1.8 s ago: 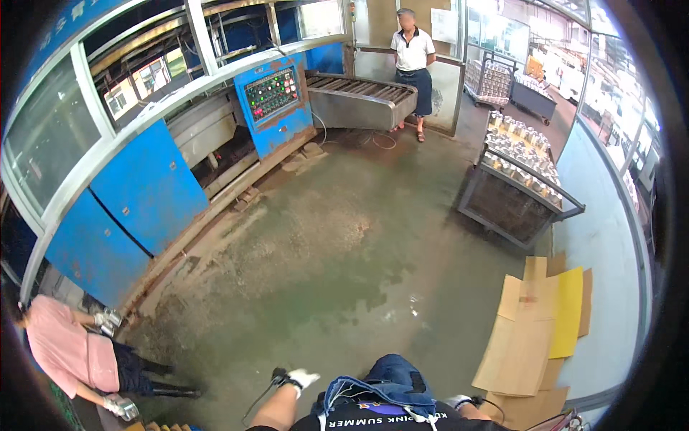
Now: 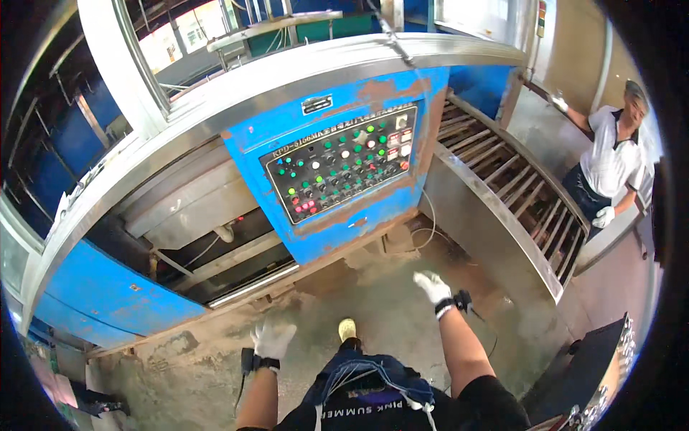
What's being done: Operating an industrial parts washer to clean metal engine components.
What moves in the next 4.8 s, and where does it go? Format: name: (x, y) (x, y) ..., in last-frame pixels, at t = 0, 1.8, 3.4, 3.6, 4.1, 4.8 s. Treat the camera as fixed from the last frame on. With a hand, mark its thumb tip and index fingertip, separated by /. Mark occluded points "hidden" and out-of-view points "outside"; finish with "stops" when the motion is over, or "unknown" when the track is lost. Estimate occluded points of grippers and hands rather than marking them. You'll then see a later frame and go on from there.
left hand: (297, 333)/(273, 321) (315, 210)/(313, 219) (315, 178)/(310, 189) (315, 180)/(310, 191) (314, 205)/(312, 214) (314, 184)/(310, 196)
right hand: (416, 277)/(420, 273) (339, 169)/(338, 174) (321, 162)/(309, 166) (325, 170)/(313, 173) stops

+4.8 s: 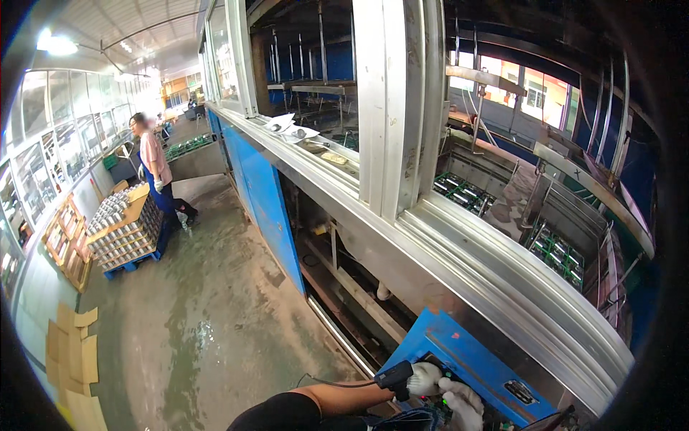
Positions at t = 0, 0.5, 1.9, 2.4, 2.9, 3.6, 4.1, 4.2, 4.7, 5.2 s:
left hand: (443, 383)/(427, 383) (442, 388)/(431, 387) (419, 391)/(421, 390) (427, 391)/(437, 388) (442, 376)/(428, 381) (443, 378)/(429, 379) (440, 378)/(430, 377) (443, 379)/(433, 377) (442, 372)/(441, 376) (444, 375)/(444, 373)
right hand: (462, 392)/(448, 382) (451, 397)/(447, 384) (436, 389)/(435, 384) (429, 382)/(426, 381) (441, 378)/(452, 369) (435, 379)/(452, 369) (434, 388)/(445, 381) (435, 391)/(443, 382) (508, 430)/(512, 411) (605, 331)/(613, 325)

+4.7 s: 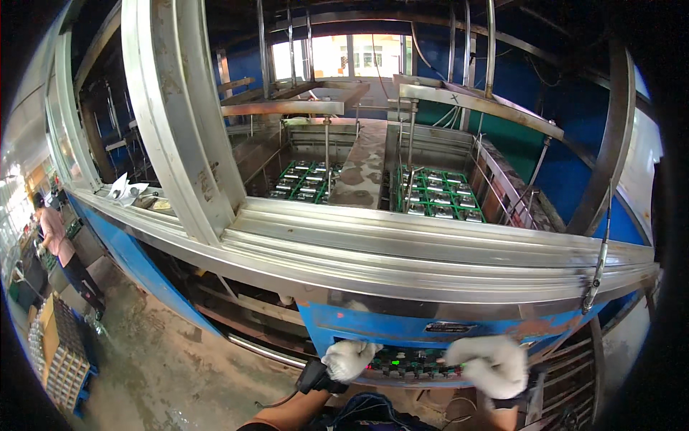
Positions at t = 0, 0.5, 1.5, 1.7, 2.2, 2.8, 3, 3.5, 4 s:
right hand: (471, 367)/(462, 348) (517, 236)/(526, 224) (525, 235)/(531, 224) (523, 235)/(530, 224) (522, 237)/(528, 226) stops

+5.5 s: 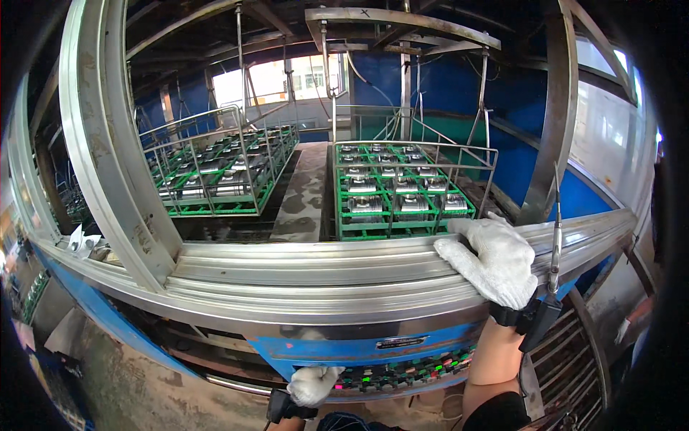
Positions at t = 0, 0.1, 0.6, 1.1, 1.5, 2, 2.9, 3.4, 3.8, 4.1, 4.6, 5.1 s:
left hand: (334, 368)/(338, 368) (333, 369)/(335, 370) (329, 369)/(331, 370) (333, 367)/(339, 369) (336, 365)/(349, 373) (337, 366)/(353, 370) (319, 364)/(336, 373) (319, 363)/(337, 375) (325, 364)/(341, 377) (325, 362)/(342, 370) (329, 365)/(342, 370) (333, 363)/(344, 369)
right hand: (443, 244)/(463, 233) (443, 246)/(462, 235) (443, 250)/(461, 231) (447, 248)/(462, 230) (444, 248)/(457, 227) (448, 248)/(462, 227) (419, 249)/(430, 231) (419, 246)/(430, 231) (425, 249)/(435, 232) (426, 247)/(435, 230) (430, 250)/(441, 233) (428, 246)/(441, 228)

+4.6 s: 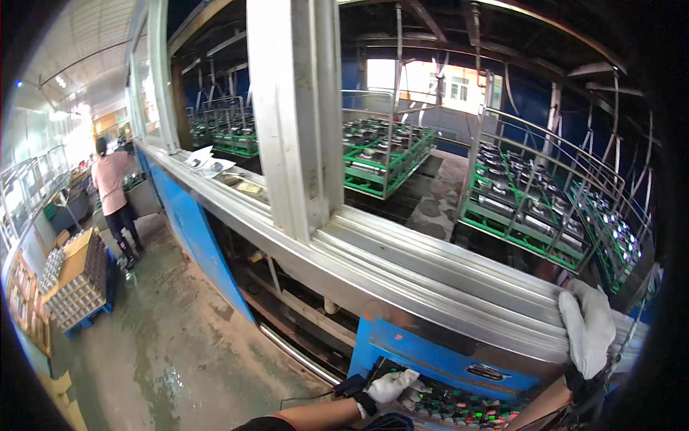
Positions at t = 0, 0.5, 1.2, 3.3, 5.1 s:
left hand: (415, 373)/(420, 381) (414, 371)/(419, 381) (415, 373)/(421, 380) (417, 358)/(422, 365) (436, 381)/(421, 384)

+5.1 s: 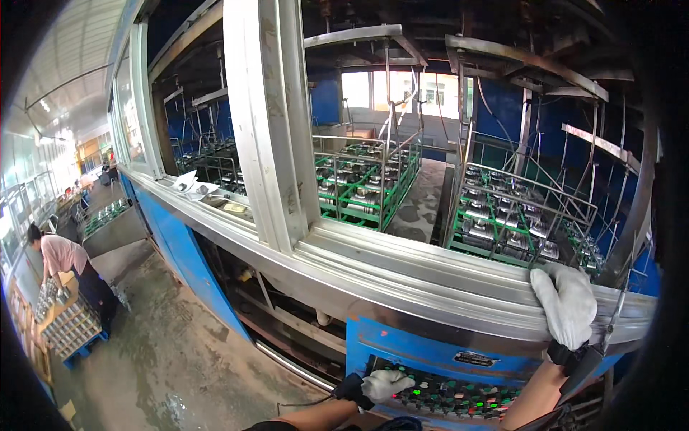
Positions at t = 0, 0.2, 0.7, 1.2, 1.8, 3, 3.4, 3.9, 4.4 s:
left hand: (414, 385)/(401, 388) (420, 380)/(405, 388) (427, 378)/(412, 383) (417, 376)/(414, 376) (470, 333)/(463, 338) (405, 364)/(402, 367) (418, 369)/(413, 376) (419, 349)/(417, 359) (411, 340)/(410, 347)
right hand: (542, 273)/(550, 273) (555, 255)/(563, 260) (572, 219)/(580, 224) (572, 217)/(582, 224) (551, 165)/(572, 186) (586, 161)/(604, 192) (596, 159)/(601, 173) (597, 149)/(603, 169) (596, 157)/(602, 168)

